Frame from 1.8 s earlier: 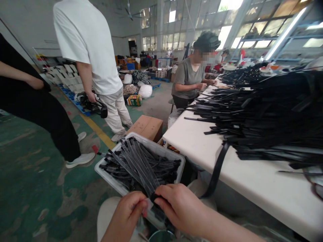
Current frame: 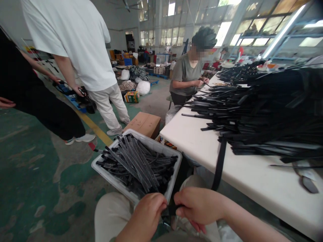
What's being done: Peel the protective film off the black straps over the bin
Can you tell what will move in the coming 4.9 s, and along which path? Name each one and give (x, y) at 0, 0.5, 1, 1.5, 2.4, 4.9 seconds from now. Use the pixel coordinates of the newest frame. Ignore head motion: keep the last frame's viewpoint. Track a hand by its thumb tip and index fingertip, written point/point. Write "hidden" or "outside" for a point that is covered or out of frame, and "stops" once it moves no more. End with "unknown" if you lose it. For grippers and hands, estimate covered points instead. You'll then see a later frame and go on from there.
black strap: (217, 180) (175, 202) (182, 202) (185, 194) (180, 193) hidden
clear plastic film sleeve: (166, 216) (128, 207) (124, 200) (158, 198) (147, 198) hidden
left hand: (161, 205)/(166, 213) (159, 196)/(163, 204) (159, 195)/(160, 205) (157, 188)/(158, 198) (173, 193)/(179, 182) unknown
right hand: (181, 215)/(187, 222) (185, 201)/(193, 208) (194, 202)/(201, 211) (205, 197)/(212, 204) (186, 200)/(191, 209) (202, 225)/(207, 229)

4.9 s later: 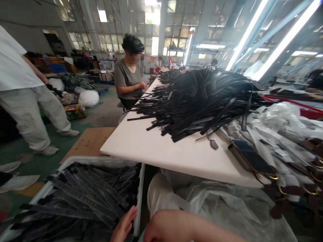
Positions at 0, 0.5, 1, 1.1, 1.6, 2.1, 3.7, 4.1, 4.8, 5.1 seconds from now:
clear plastic film sleeve: hidden (107, 237) (114, 237) (117, 237) (121, 232) (116, 241) outside outside (133, 172) (118, 183)
black strap: hidden hidden hidden hidden hidden hidden (195, 119) (167, 148) (178, 144) (168, 143)
black strap: hidden hidden hidden hidden hidden hidden hidden (165, 151) (182, 145) (178, 142)
right hand: outside (133, 206)/(131, 220) (127, 201)/(137, 217) (123, 206)/(135, 226) (110, 232)/(116, 235) outside/(115, 241) (173, 131)/(183, 136) (124, 214)/(132, 217) (136, 163)/(141, 174) (150, 156)/(148, 168)

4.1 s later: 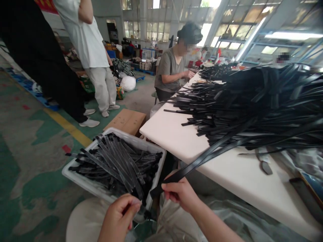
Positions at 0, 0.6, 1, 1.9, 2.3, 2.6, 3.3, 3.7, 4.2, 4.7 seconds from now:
clear plastic film sleeve: (138, 207) (170, 156) (158, 161) (155, 180) (154, 183) (153, 185) (153, 189) (157, 192) stops
black strap: (215, 148) (228, 148) (214, 143) (225, 146) (225, 147) (224, 147) stops
black strap: (225, 149) (244, 150) (234, 146) (244, 146) stops
left hand: (140, 202)/(139, 211) (172, 157)/(172, 162) (169, 148)/(166, 151) (163, 170)/(161, 177) (165, 171)/(161, 176) (165, 173)/(161, 174) (166, 172)/(162, 178) (166, 170)/(160, 176) (163, 172)/(161, 174) (163, 173)/(162, 173)
right hand: (161, 187)/(166, 193) (176, 150)/(176, 161) (190, 149)/(182, 159) (180, 165)/(179, 169) (179, 166)/(179, 170) (178, 165)/(179, 170) (177, 166)/(178, 171) (177, 166)/(178, 171) (178, 167)/(179, 172) (179, 165)/(178, 169)

